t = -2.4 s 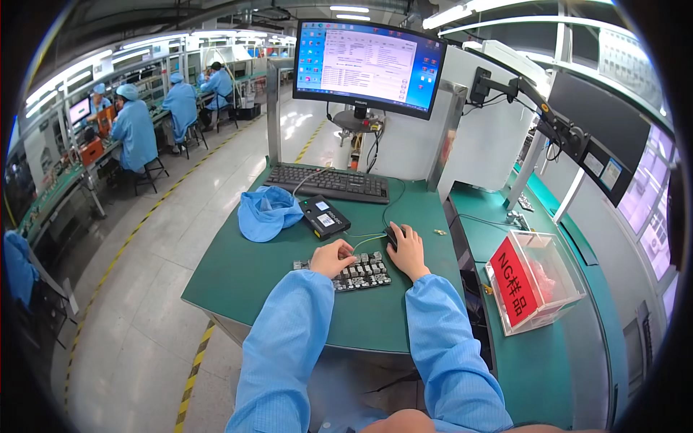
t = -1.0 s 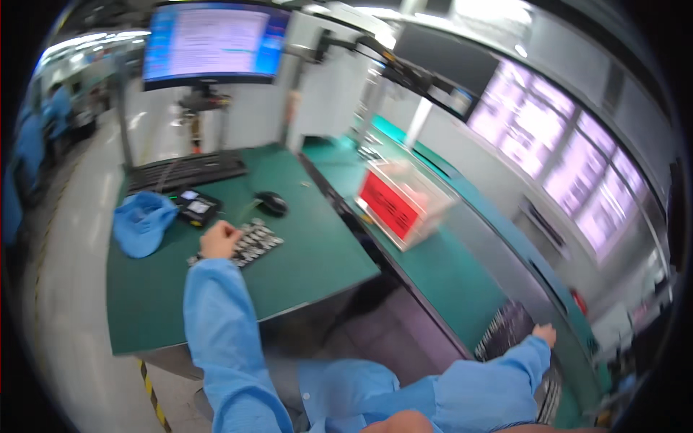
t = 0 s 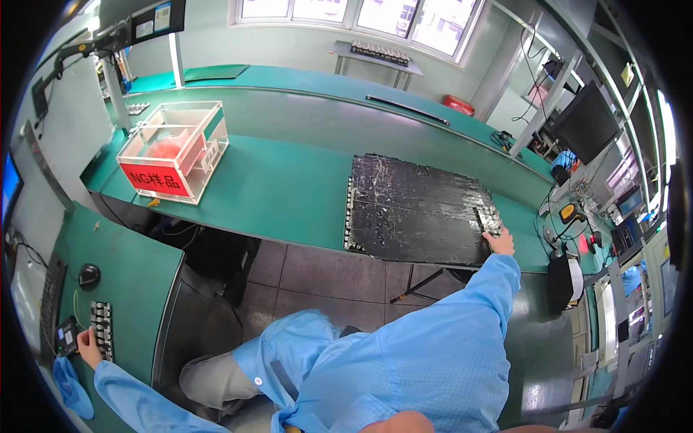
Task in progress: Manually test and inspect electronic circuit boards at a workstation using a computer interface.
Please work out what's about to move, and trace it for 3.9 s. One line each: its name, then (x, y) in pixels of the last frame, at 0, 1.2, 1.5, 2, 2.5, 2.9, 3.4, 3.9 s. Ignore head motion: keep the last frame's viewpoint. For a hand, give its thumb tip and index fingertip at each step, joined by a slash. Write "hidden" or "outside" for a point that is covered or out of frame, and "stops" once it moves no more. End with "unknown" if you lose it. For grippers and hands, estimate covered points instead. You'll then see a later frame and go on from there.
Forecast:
circuit board panel: (488, 221) (281, 163) (165, 232) (134, 238) (131, 243) (121, 259) stops
test probe with yellow-green wire: (76, 314) (82, 308) (83, 308) (84, 305) (85, 302) (81, 305) stops
left hand: (87, 329)/(87, 332) (96, 326)/(94, 331) (97, 326)/(95, 330) (97, 322)/(96, 326) (97, 318)/(96, 322) (95, 325)/(93, 329) unknown
right hand: (481, 235)/(501, 227) (305, 185)/(295, 141) (175, 250)/(161, 211) (133, 256)/(132, 222) (158, 259)/(158, 226) (160, 276)/(159, 254) (378, 247)/(371, 252) (400, 219)/(395, 231)

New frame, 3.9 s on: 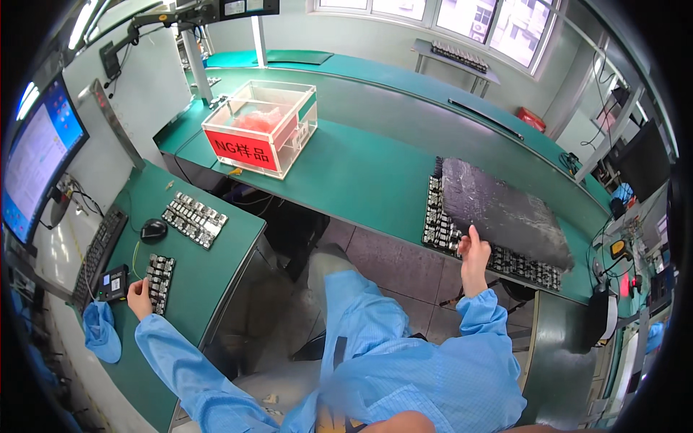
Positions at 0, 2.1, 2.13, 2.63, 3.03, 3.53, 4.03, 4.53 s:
circuit board panel: (195, 220) (195, 220) (195, 220) (195, 220) (190, 217) (188, 221) (181, 227) (168, 239)
black separator sheet: (501, 213) (454, 97) (452, 96) (446, 98) stops
test probe with yellow-green wire: (134, 260) (123, 299) (124, 297) (139, 270) (143, 259) stops
left hand: (143, 279)/(142, 283) (136, 319)/(135, 322) (137, 315)/(136, 318) (151, 290)/(148, 293) (154, 278)/(149, 280) stops
right hand: (473, 226)/(467, 236) (431, 99)/(437, 97) (429, 95)/(436, 94) (245, 122)/(248, 103) (204, 237)/(187, 216) (205, 242)/(195, 218) (205, 237)/(195, 218) (201, 235)/(193, 220)

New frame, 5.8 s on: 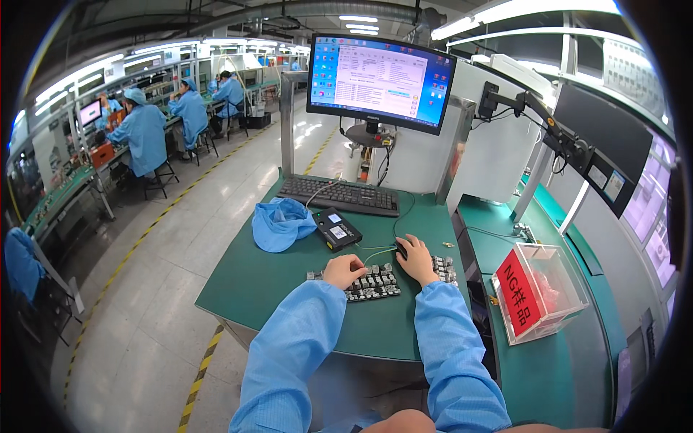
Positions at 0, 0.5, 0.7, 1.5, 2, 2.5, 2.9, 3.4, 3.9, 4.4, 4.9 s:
circuit board panel: (357, 284) (357, 284) (357, 284) (357, 284) (357, 284) (357, 284) (357, 284) (358, 281) (357, 268) (299, 258) (521, 292)
test probe with yellow-green wire: (372, 255) (372, 253) (373, 255) (374, 255) (375, 255) (374, 255) (377, 256) (375, 245) (360, 222) (346, 213) (373, 252)
left hand: (364, 271)/(360, 269) (365, 271)/(359, 268) (364, 271)/(359, 267) (366, 271)/(360, 268) (366, 271)/(361, 268) (367, 271)/(361, 268) (368, 272)/(363, 270) (365, 260)/(360, 259) (346, 243)/(344, 247) (329, 231)/(335, 236) (358, 266)/(355, 264)

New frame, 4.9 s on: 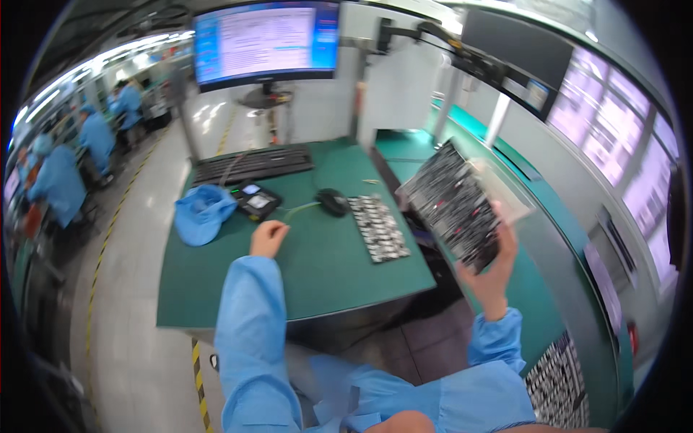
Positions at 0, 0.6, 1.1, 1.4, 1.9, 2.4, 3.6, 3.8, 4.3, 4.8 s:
circuit board panel: (453, 208) (557, 261) (554, 253) (556, 250) (536, 240) stops
circuit board panel: (378, 227) (378, 227) (378, 227) (378, 227) (378, 227) (378, 227) (306, 251) stops
test probe with yellow-green wire: (296, 210) (262, 207) (259, 207) (260, 206) (267, 205) (292, 215) (277, 211) (275, 216) (278, 222) (281, 225)
left hand: (286, 228)/(282, 228) (251, 226)/(248, 228) (247, 225)/(244, 227) (249, 225)/(246, 226) (258, 226)/(255, 226) (287, 240)/(283, 239) (276, 236)/(273, 234) (270, 242)/(266, 239) (273, 247)/(269, 245) (274, 250)/(268, 248)
right hand: (461, 261)/(499, 227) (542, 283)/(556, 275) (542, 275)/(550, 271) (548, 273)/(551, 273) (533, 273)/(540, 267) (411, 252)/(421, 238) (329, 264)/(298, 235) stops

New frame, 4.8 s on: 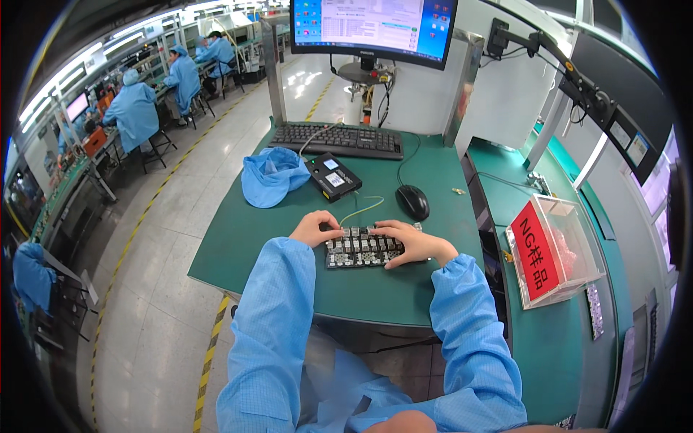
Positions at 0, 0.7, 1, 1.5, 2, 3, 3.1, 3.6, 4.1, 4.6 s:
black computer mouse: (413, 201) (410, 197) (410, 198) (413, 200) (413, 200) (413, 200) (413, 200) (411, 198) (421, 199) (441, 202)
left hand: (341, 235)/(335, 231) (343, 233)/(338, 229) (344, 233)/(342, 219) (343, 232)/(341, 221) (343, 233)/(340, 224) unknown
right hand: (390, 268)/(372, 231) (406, 201)/(407, 186) (410, 198)/(411, 185) (457, 204)/(471, 203) (457, 205)/(472, 203) (458, 206)/(472, 203) (458, 206)/(472, 202) (409, 198)/(409, 184) (417, 206)/(416, 190) (438, 209)/(441, 195)

